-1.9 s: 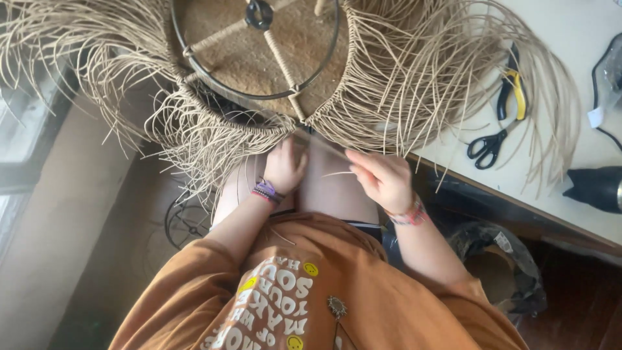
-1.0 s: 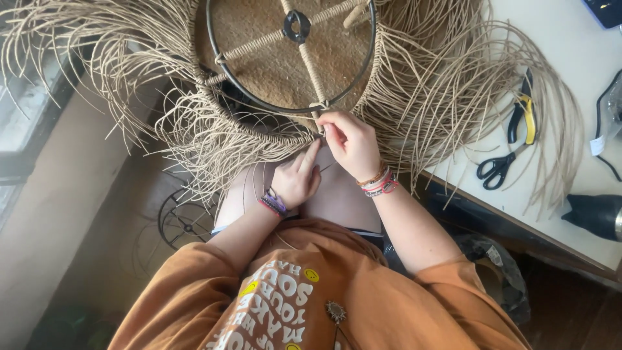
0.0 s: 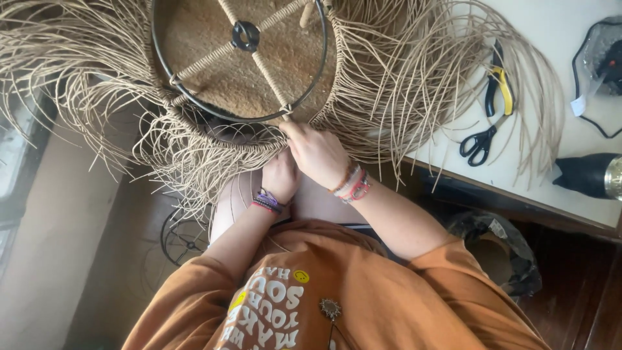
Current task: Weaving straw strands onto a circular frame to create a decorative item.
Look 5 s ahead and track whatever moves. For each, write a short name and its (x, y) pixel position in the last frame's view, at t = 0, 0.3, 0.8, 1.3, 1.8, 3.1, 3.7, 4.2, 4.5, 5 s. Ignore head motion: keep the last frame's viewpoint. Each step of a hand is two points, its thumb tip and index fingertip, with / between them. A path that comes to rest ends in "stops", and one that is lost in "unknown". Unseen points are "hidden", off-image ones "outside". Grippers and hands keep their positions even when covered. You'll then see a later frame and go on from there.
tan straw strand: (290, 143) (303, 163) (301, 146) (300, 154) (293, 154) (290, 162) (296, 154) (275, 170) hidden hidden
left hand: (299, 163)/(291, 150) (316, 192)/(308, 200) (293, 134)/(290, 126) (248, 174)/(242, 160) (282, 165)/(295, 164) (276, 169)/(280, 196) (292, 171)/(282, 177) (277, 197)/(276, 193) (301, 143)/(285, 132) (291, 144)/(281, 140)
right hand: (295, 142)/(290, 128) (313, 165)/(299, 162) (308, 156)/(304, 154) (307, 153)/(301, 158) (302, 160)/(296, 162) (313, 177)/(317, 178) (307, 129)/(292, 93) (302, 137)/(291, 96) (302, 146)/(290, 90) (309, 141)/(289, 91)

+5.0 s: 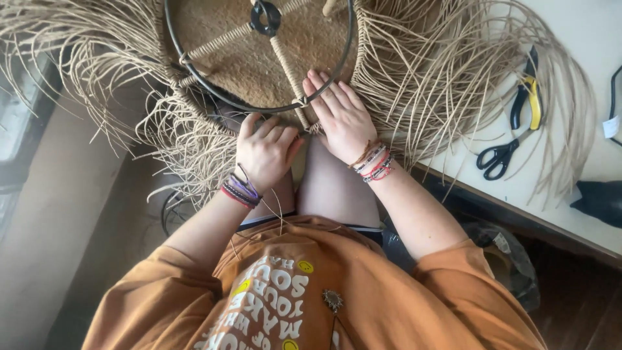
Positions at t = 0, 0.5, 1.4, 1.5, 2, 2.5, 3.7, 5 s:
tan straw strand: hidden hidden hidden hidden (438, 143) (428, 219) (393, 182) (343, 174)
left hand: (303, 136)/(293, 131) (343, 147)/(337, 136) (424, 136)/(432, 119) (424, 136)/(433, 119) (407, 106)/(433, 111) (359, 60)/(374, 75) (359, 71)/(377, 76) (303, 156)/(302, 135)
right hand: (320, 135)/(305, 81) (349, 159)/(349, 124) (453, 75)/(448, 72) (460, 74)/(454, 70) (469, 145)/(443, 153) (460, 217)/(444, 211) (407, 226)/(400, 235) (385, 189)/(377, 183)

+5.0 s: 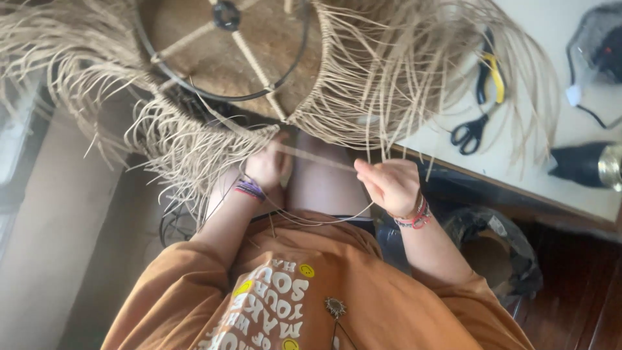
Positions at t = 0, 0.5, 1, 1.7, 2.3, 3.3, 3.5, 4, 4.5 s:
tan straw strand: (326, 162) (272, 136) (272, 132) (285, 133) (287, 141) (288, 146) (291, 147) (274, 157) (276, 147)
left hand: (288, 152)/(284, 131) (286, 162)/(276, 136) (288, 153)/(286, 153) (283, 122)/(280, 128) (265, 161)/(264, 132) (190, 81)/(204, 110) (186, 70)/(198, 100) (274, 169)/(286, 195) (293, 162)/(286, 174)
right hand: (361, 167)/(352, 162) (272, 123)/(270, 124) (276, 126)/(272, 113) (295, 145)/(288, 136) (295, 147)/(289, 149) (303, 153)/(309, 160) (306, 156)/(311, 161) (285, 189)/(286, 190) (281, 104)/(275, 66)

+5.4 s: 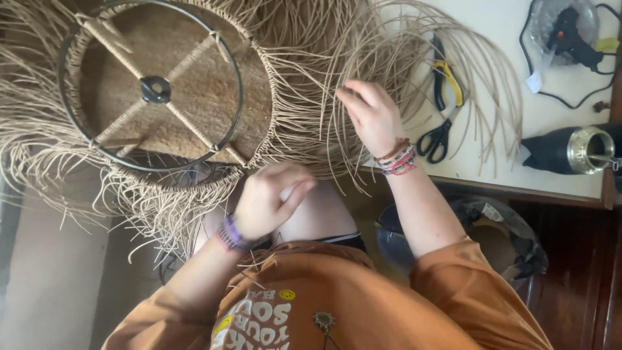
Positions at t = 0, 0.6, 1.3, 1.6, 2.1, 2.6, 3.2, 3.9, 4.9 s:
tan straw strand: hidden (385, 108) (379, 178) (371, 199) (393, 233) (352, 213) (343, 197) (338, 223) (253, 183)
left hand: (308, 185)/(310, 180) (357, 136)/(363, 121) (310, 81)/(321, 90) (306, 82)/(328, 93) (237, 61)/(261, 83) (340, 168)/(362, 160) (271, 100)/(288, 112) (241, 191)/(282, 236) (264, 185)/(251, 172)
right hand: (346, 99)/(337, 90) (412, 113)/(403, 108) (417, 154)/(401, 163) (420, 168)/(404, 176) (412, 219)/(407, 226) (361, 230)/(352, 239) (373, 233)/(366, 239) (371, 225)/(360, 223) (245, 170)/(241, 169)

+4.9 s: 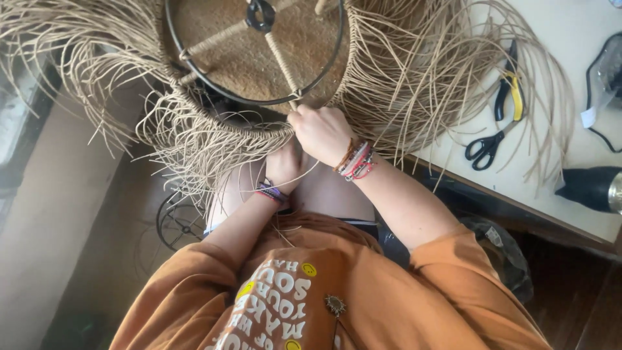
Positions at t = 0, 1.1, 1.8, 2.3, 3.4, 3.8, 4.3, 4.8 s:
tan straw strand: (299, 141) (308, 135) (302, 150) (314, 146) (296, 150) (287, 160) hidden hidden
left hand: (305, 148)/(295, 132) (305, 120)/(301, 131) (302, 197)/(296, 182) (239, 80)/(247, 112) (322, 177)/(306, 186) (277, 180)/(270, 183) (252, 192)/(241, 200) (411, 144)/(409, 143)
right hand: (302, 124)/(298, 122) (317, 148)/(309, 143) (309, 150)/(301, 154) (321, 148)/(322, 156) (304, 107)/(302, 67) (304, 106)/(303, 66) (305, 111)/(303, 75) (438, 63)/(434, 55)

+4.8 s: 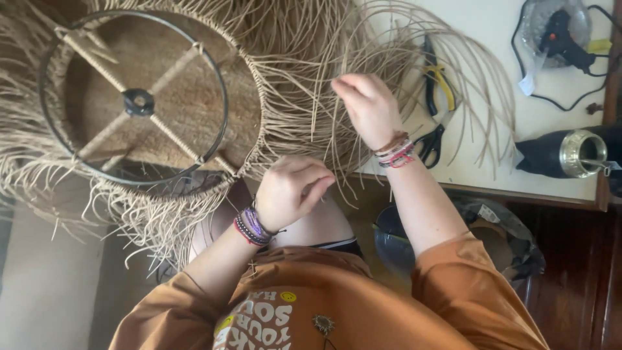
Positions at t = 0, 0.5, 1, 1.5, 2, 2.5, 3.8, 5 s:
tan straw strand: hidden (374, 198) (359, 207) (363, 197) (328, 213) (329, 216) (322, 198) (240, 189)
left hand: (327, 180)/(327, 177) (317, 143)/(330, 138) (260, 116)/(276, 129) (296, 141)/(314, 130) (302, 161)/(323, 155) (304, 163)/(324, 158) (256, 128)/(272, 135) (256, 198)/(237, 182)
right hand: (340, 92)/(334, 86) (385, 88)/(382, 85) (396, 181)/(382, 185) (377, 209)/(366, 208) (349, 226)/(343, 225) (356, 227)/(347, 231) (347, 222)/(344, 233) (222, 172)/(209, 171)

